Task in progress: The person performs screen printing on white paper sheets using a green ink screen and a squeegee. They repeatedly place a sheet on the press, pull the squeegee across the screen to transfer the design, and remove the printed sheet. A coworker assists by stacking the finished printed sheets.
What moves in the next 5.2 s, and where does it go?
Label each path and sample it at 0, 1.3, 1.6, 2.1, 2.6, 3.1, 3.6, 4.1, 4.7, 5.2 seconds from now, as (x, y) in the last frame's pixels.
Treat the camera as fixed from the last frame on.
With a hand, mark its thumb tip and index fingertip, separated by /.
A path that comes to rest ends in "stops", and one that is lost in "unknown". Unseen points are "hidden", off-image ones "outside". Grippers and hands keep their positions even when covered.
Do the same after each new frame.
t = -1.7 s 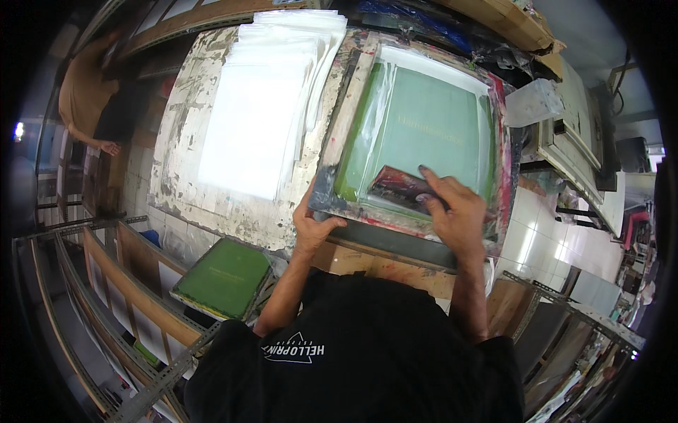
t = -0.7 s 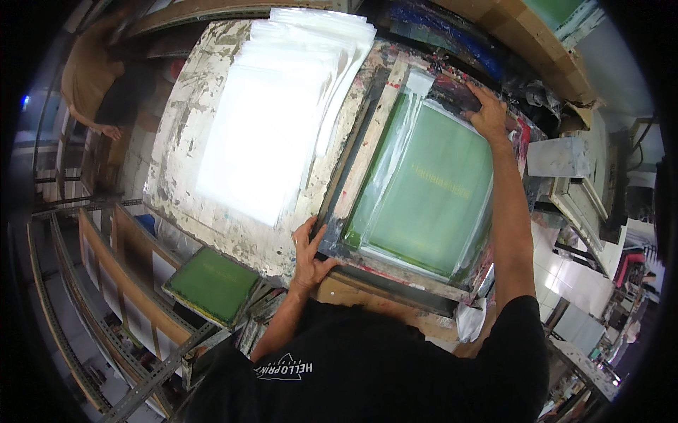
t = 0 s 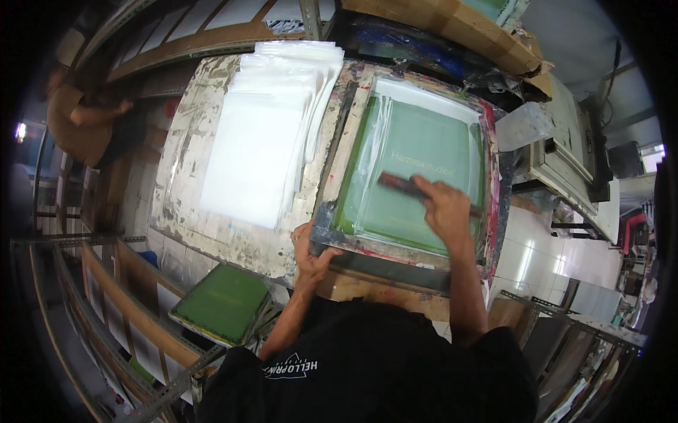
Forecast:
green mesh printing screen with wooden frame: (415, 169) hidden hidden hidden (446, 57) (455, 60) (473, 68) (479, 69) (475, 69) (472, 70)
white paper sheet: hidden (414, 175) (400, 166) (257, 171) (162, 139) (162, 139) (162, 139) hidden hidden hidden
white paper sheet: hidden hidden hidden hidden (246, 166) (239, 164) (362, 163) (415, 171) stops
left hand: (346, 251)/(316, 219) (385, 111)/(380, 109) (336, 102)/(336, 102) (185, 165)/(184, 166) (278, 206)/(270, 197) (271, 189)/(269, 187) (383, 211)/(386, 183) (423, 224)/(437, 200) (425, 229)/(437, 200) (424, 226)/(436, 193)

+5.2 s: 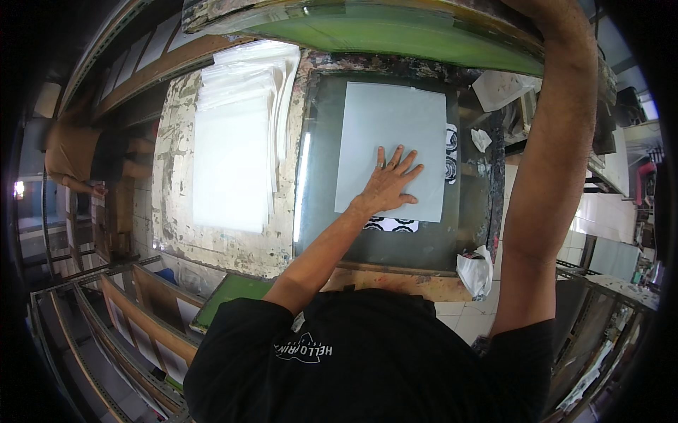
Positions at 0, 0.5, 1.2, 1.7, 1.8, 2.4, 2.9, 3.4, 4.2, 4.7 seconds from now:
green mesh printing screen with wooden frame: (397, 27) (394, 27) (360, 95) (382, 150) (381, 150) (388, 145) (384, 152) (388, 146) (373, 68) (382, 20)
red-stained squeegee: hidden hidden (392, 51) (392, 219) (392, 217) (395, 182) (405, 71) (402, 93) (405, 18) outside
left hand: (414, 204)/(421, 167) (411, 217)/(423, 170) (365, 191)/(295, 128) (339, 245)/(298, 204) (339, 247)/(296, 202) (339, 244)/(307, 214) (336, 249)/(307, 219) (339, 247)/(307, 219) (335, 94)/(327, 87) (349, 95)/(347, 94)
right hand: outside outside (414, 78)/(412, 20) (394, 221)/(384, 194) (391, 224)/(381, 197) (395, 197)/(385, 165) (405, 84)/(393, 55) (403, 100)/(388, 83) (421, 55)/outside (389, 10)/outside

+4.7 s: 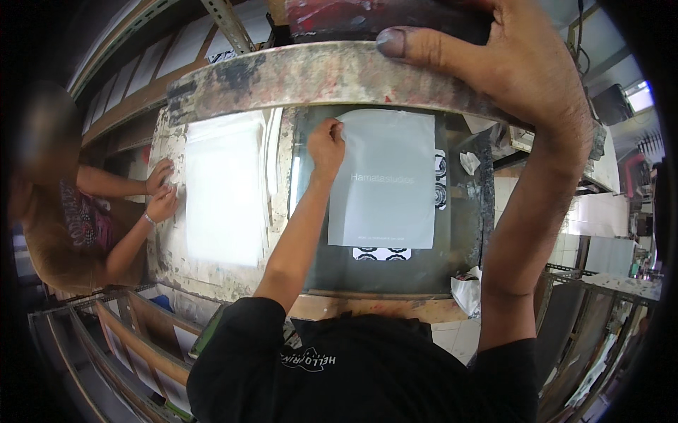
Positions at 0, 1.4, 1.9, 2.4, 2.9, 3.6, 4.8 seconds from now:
green mesh printing screen with wooden frame: (371, 76) (339, 73) (340, 78) (370, 81) (364, 85) (344, 169) (372, 184)
red-stained squeegee: (387, 16) (402, 10) (417, 14) hidden hidden (392, 132) (391, 103)
white paper sheet: (383, 178) (126, 322) (126, 322) hidden hidden hidden hidden
white paper sheet: hidden (208, 217) (321, 183) (380, 178) (381, 180) (366, 237) hidden
left hand: (337, 125)/(334, 125) (246, 229)/(242, 228) (351, 219)/(344, 192) (400, 227)/(407, 199) (403, 231)/(409, 201) (329, 257)/(260, 183) (328, 278)/(300, 254)
right hand: (379, 68)/(391, 8) (419, 33)/outside (380, 58)/(394, 6) (387, 64)/(407, 16) (370, 70)/(399, 16) (415, 171)/(416, 97) (393, 118)/(381, 87)

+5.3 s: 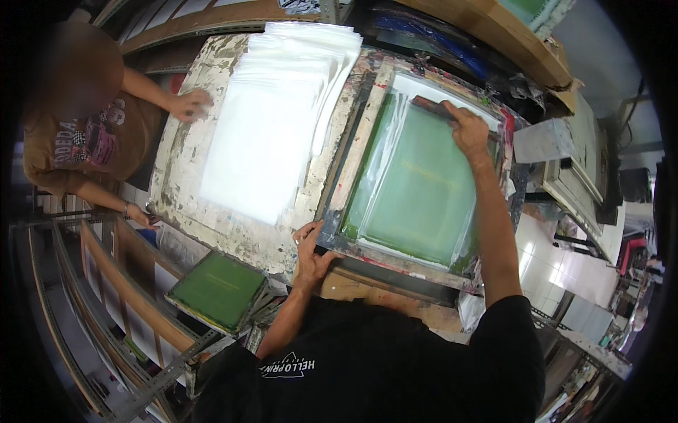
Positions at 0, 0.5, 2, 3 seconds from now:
green mesh printing screen with wooden frame: (418, 174) (441, 178) (484, 67) (478, 63)
red-stained squeegee: (453, 118) (441, 255) (552, 38) (544, 33)
white paper sheet: hidden hidden (318, 155) (104, 281)
left hand: (343, 256)/(324, 223) (349, 244)/(312, 208) (240, 132)/(241, 133) (282, 173)/(280, 172)
right hand: (453, 123)/(444, 103) (426, 268)/(434, 233) (563, 68)/(563, 35) (560, 61)/(561, 27)

